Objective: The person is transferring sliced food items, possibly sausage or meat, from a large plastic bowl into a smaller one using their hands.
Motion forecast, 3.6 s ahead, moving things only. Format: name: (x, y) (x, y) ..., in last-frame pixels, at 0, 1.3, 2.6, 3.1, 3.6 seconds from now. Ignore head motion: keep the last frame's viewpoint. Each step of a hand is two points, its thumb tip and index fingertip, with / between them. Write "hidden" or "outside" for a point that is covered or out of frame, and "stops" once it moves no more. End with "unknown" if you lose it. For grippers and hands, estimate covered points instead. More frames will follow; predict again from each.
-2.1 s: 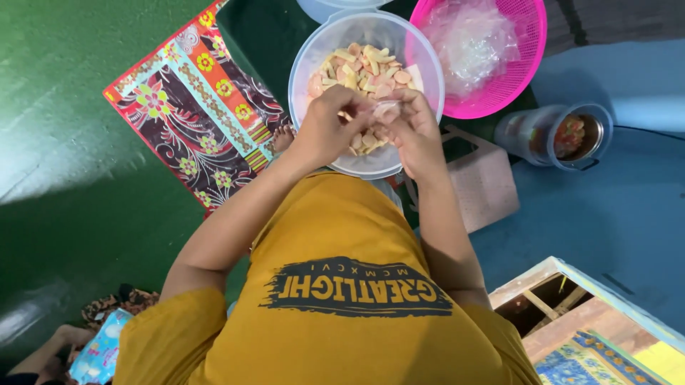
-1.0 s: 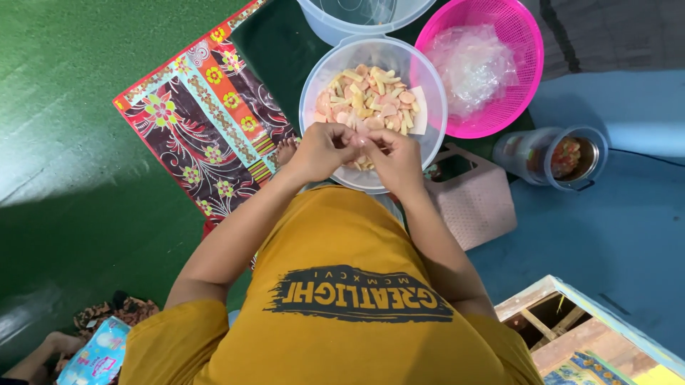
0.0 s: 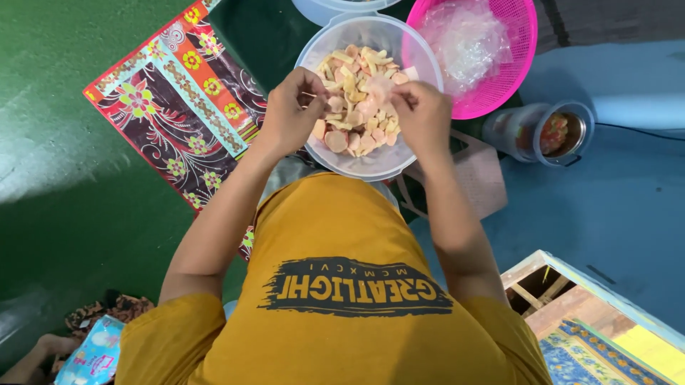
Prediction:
large bunch of clear plastic bags: (466, 43) (466, 43) (503, 31) outside outside
left hand: (319, 97)/(319, 96) (399, 100)/(393, 85) (487, 10)/(520, 8) unknown
right hand: (390, 97)/(390, 95) (482, 114)/(482, 119) (426, 224)/(423, 223) (412, 215)/(411, 213) (403, 205)/(401, 204)

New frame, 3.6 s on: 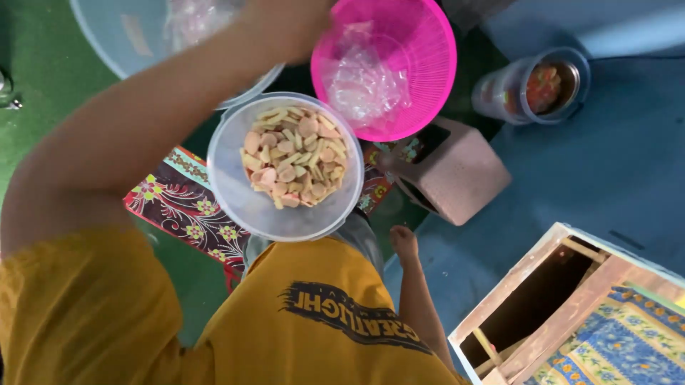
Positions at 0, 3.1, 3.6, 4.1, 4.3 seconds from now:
left hand: (334, 35)/(362, 24) (222, 80)/(220, 93) unknown
right hand: (392, 231)/(392, 229) (431, 108)/(431, 107) (433, 85)/(445, 78) (452, 85)/(452, 91) (470, 82)/(468, 81)

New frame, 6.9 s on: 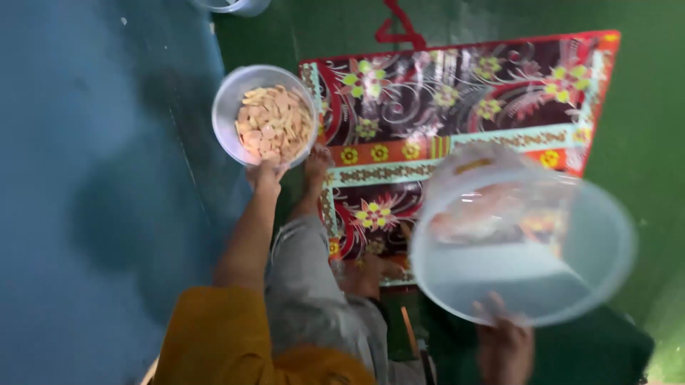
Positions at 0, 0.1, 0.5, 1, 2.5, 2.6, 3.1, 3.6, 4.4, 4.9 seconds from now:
clear plastic bowl of sliced sausage: (264, 118) (251, 87) (238, 17) hidden (292, 26) (292, 26) hidden hidden hidden hidden
large translucent plastic tub: (516, 237) (442, 184) (323, 117) (239, 32) (321, 145) (321, 145) hidden hidden hidden hidden
large bunch of clear plastic bags: (476, 212) (416, 172) (318, 113) (253, 40) hidden hidden hidden hidden hidden hidden
left hand: (278, 157)/(263, 156) (264, 133)/(254, 128) (250, 50)/(242, 58) (211, 38)/(195, 31) (377, 186)/(379, 171) (371, 151)/(363, 136) (549, 70)/(542, 57) outside outside outside
right hand: (481, 310)/(482, 301) (444, 256)/(454, 260) (354, 164)/(357, 160) (292, 99)/(293, 93) (366, 356)/(360, 348) (393, 352)/(386, 348) (569, 356)/(563, 346) outside/(650, 360) (627, 307)/(611, 295) (621, 328)/(598, 323)

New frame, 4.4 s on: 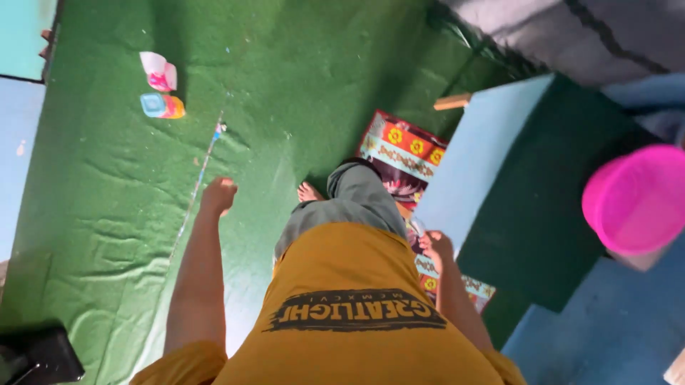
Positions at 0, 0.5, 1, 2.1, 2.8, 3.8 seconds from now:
left hand: (236, 186)/(231, 184) (218, 163)/(212, 163) (186, 70)/(187, 76) outside outside unknown
right hand: (424, 229)/(424, 233) (391, 116)/(400, 113) outside outside outside outside

